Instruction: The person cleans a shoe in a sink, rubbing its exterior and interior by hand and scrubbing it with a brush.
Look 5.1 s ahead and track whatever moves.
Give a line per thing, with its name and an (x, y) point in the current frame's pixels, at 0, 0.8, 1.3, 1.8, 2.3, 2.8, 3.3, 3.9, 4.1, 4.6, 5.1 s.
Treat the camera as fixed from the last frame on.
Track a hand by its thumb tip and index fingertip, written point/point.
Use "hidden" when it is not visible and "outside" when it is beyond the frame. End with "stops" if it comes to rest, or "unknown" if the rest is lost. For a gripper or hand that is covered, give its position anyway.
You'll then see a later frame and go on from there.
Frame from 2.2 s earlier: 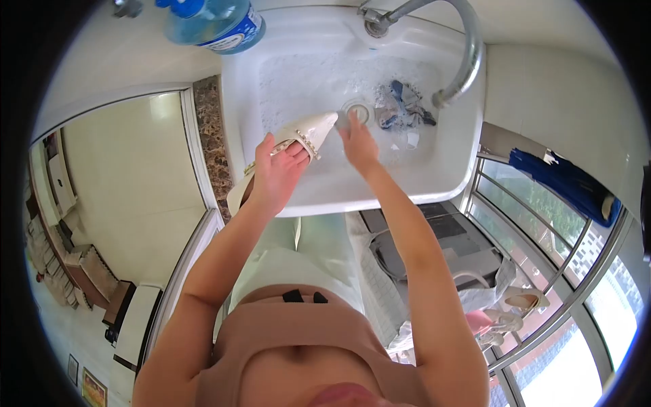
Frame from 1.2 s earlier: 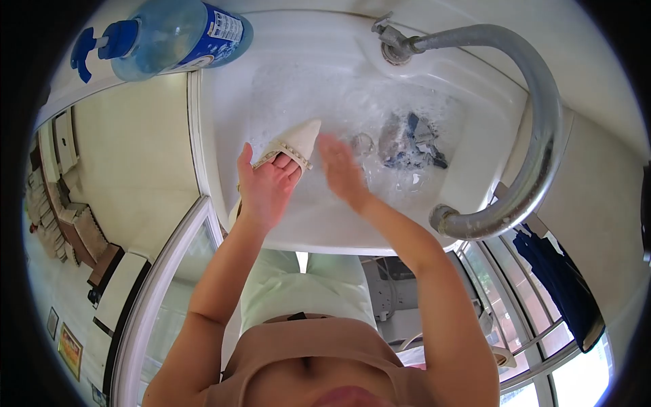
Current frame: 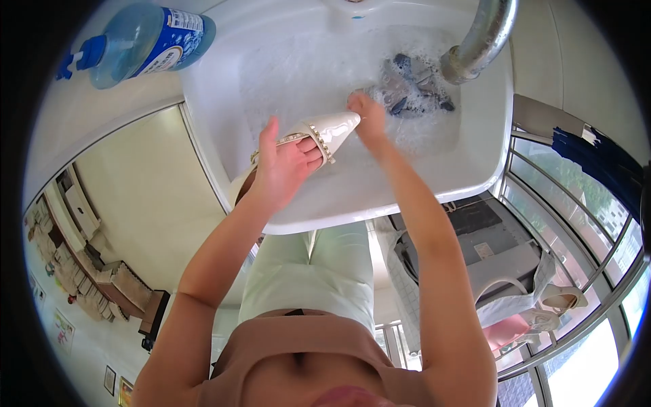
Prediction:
cream pointed shoe with studded straps: (303, 142) (282, 139) (295, 102) (294, 103) (291, 107) (289, 135) (284, 127) (299, 133) (307, 137) (317, 159) (326, 130)
left hand: (272, 111)/(328, 125) (278, 114)/(312, 116) (227, 91)/(297, 83) (217, 98)/(291, 87) (247, 91)/(327, 92) (309, 145)/(317, 133) (305, 163)/(315, 135) (302, 176)/(321, 170) (305, 185)/(320, 182) (319, 142)/(325, 141) (332, 166)/(341, 159)
right hand: (351, 96)/(347, 106) (317, 100)/(326, 109) (324, 113)/(327, 114) (324, 120)/(327, 121) (323, 99)/(324, 85) (327, 110)/(332, 92) (326, 116)/(312, 101) (281, 98)/(276, 64) (290, 81)/(290, 63) (333, 76)/(322, 88) (340, 100)/(321, 114)

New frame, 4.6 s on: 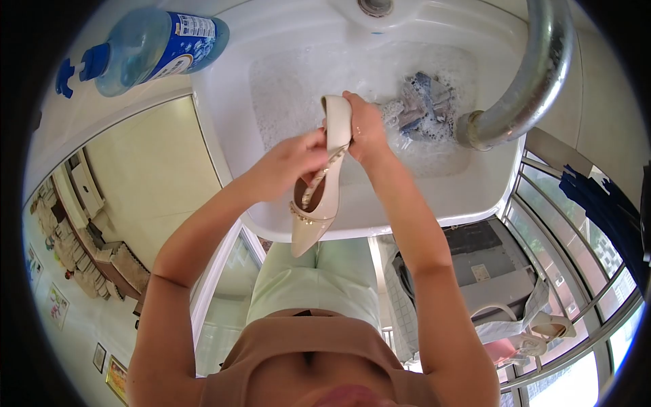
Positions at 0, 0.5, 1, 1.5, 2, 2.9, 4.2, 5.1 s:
cream pointed shoe with studded straps: (320, 178) (331, 151) (303, 149) (304, 131) (309, 134) (307, 152) (291, 144) (276, 148)
left hand: (323, 164)/(330, 162) (334, 188)/(344, 182) (298, 141)/(306, 123) (302, 141)/(305, 114) (307, 147)/(312, 118) (304, 170)/(316, 140) (252, 138)/(308, 122) (245, 146)/(289, 126)
right hand: (344, 92)/(332, 103) (348, 122)/(328, 133) (325, 156)/(318, 133) (298, 129)/(297, 109) (320, 127)/(323, 101) (335, 94)/(343, 74) (395, 108)/(391, 118) (338, 114)/(346, 87)

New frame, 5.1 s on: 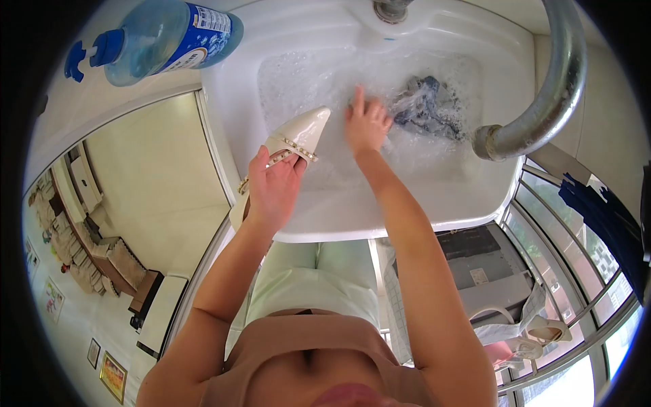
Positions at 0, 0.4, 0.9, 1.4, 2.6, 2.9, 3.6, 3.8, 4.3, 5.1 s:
cream pointed shoe with studded straps: (288, 149) (289, 146) (278, 154) (270, 161) (262, 172) (265, 169) (264, 163) (265, 163) (267, 172) (307, 173)
grey scrub brush with handle: hidden hidden hidden (348, 113) (306, 132) (357, 112) (343, 111) (365, 128) (346, 150) (286, 85)
right hand: (345, 116)/(354, 90) (321, 133)/(314, 108) (334, 125)/(343, 101) (355, 121)/(361, 111) (326, 121)/(330, 134) (354, 112)/(367, 113) (332, 129)/(339, 112) (356, 136)/(363, 122) (338, 163)/(340, 139) (296, 121)/(302, 90)

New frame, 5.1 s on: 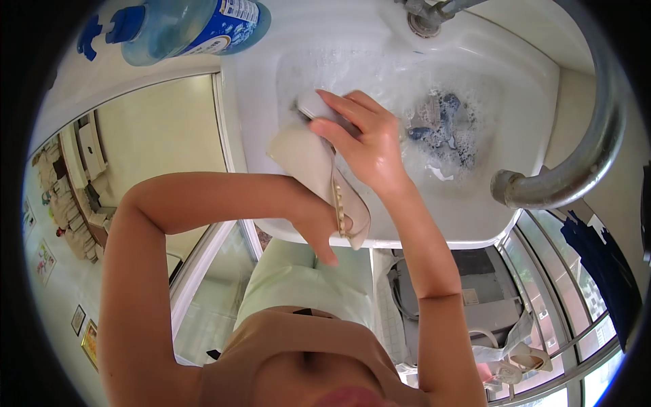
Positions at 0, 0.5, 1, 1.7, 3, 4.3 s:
cream pointed shoe with studded straps: (317, 178) (327, 152) (327, 156) (350, 161) (323, 164) (248, 238)
grey scrub brush with handle: (325, 114) (359, 112) (381, 151) (379, 174) (391, 134) (408, 10)
left hand: (330, 262)/(339, 227) (334, 251)/(314, 221) (319, 161)/(339, 154) (339, 215)/(360, 199) (275, 131)/(332, 145) (192, 225)/(276, 204)
right hand: (316, 128)/(326, 97) (343, 123)/(336, 108) (387, 145)/(384, 111) (366, 186)/(359, 157) (359, 150)/(365, 102) outside

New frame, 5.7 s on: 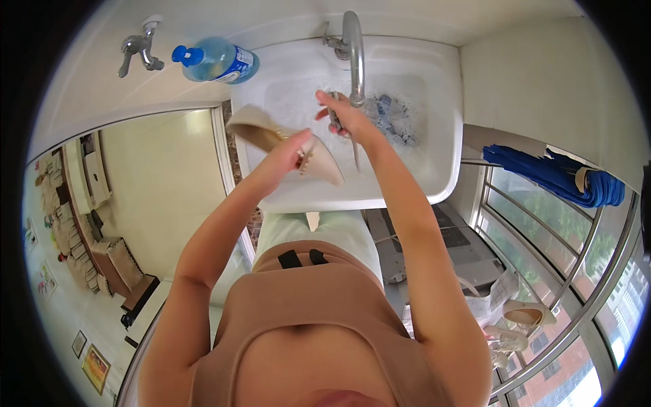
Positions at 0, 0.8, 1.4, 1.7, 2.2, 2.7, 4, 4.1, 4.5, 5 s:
cream pointed shoe with studded straps: (285, 146) (311, 148) (314, 154) (310, 153) (309, 156) (312, 149) (328, 123) (335, 126) (331, 121) (316, 104)
grey scrub brush with handle: (340, 117) (354, 130) (333, 116) (329, 115) (331, 114) (352, 122) (359, 126) (368, 145) (366, 149) (340, 118)
left hand: (306, 131)/(320, 144) (308, 135)/(318, 124) (314, 135)/(324, 129) (308, 133)/(317, 128) (308, 139)/(318, 131) (309, 153)/(319, 139) (323, 123)/(337, 115) (328, 131)/(344, 122) (320, 134)/(333, 127) (313, 105)/(321, 96)
right hand: (320, 93)/(321, 107) (345, 107)/(347, 104) (334, 114)/(337, 97) (328, 120)/(332, 101) (331, 115)/(338, 98) (340, 89)/(344, 96) (362, 101)/(353, 97) (355, 96)/(347, 99) (340, 114)/(339, 120) (341, 127)/(347, 106)

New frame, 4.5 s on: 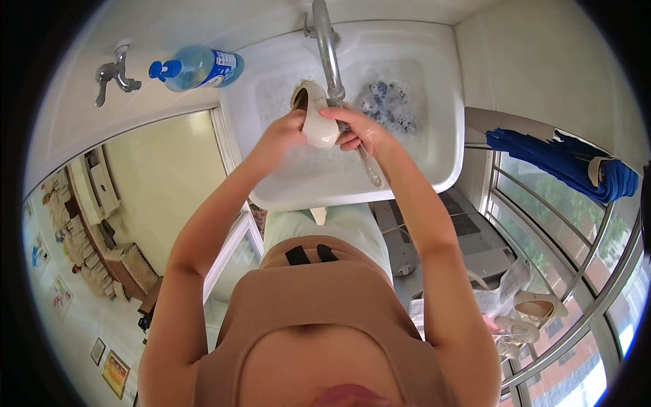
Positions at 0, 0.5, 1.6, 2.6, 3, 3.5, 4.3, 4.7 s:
cream pointed shoe with studded straps: (315, 117) (300, 100) (302, 136) (299, 129) (305, 122) (264, 147) (256, 140) (257, 139)
grey scrub brush with handle: (356, 142) (325, 112) (318, 95) (344, 118) (324, 100) (304, 96) (328, 101) (305, 99)
left hand: (304, 132)/(318, 123) (297, 102)/(305, 91) (301, 144)/(315, 112) (288, 173)/(306, 148) (264, 112)/(304, 104) (265, 106)/(310, 103) (298, 150)/(289, 128) (313, 153)/(299, 127)
right hand: (323, 109)/(326, 114) (327, 122)/(332, 99) (315, 99)/(319, 75) (315, 85)/(322, 84) (310, 85)/(313, 73) (299, 105)/(309, 83) (323, 112)/(324, 91) (300, 112)/(303, 93)

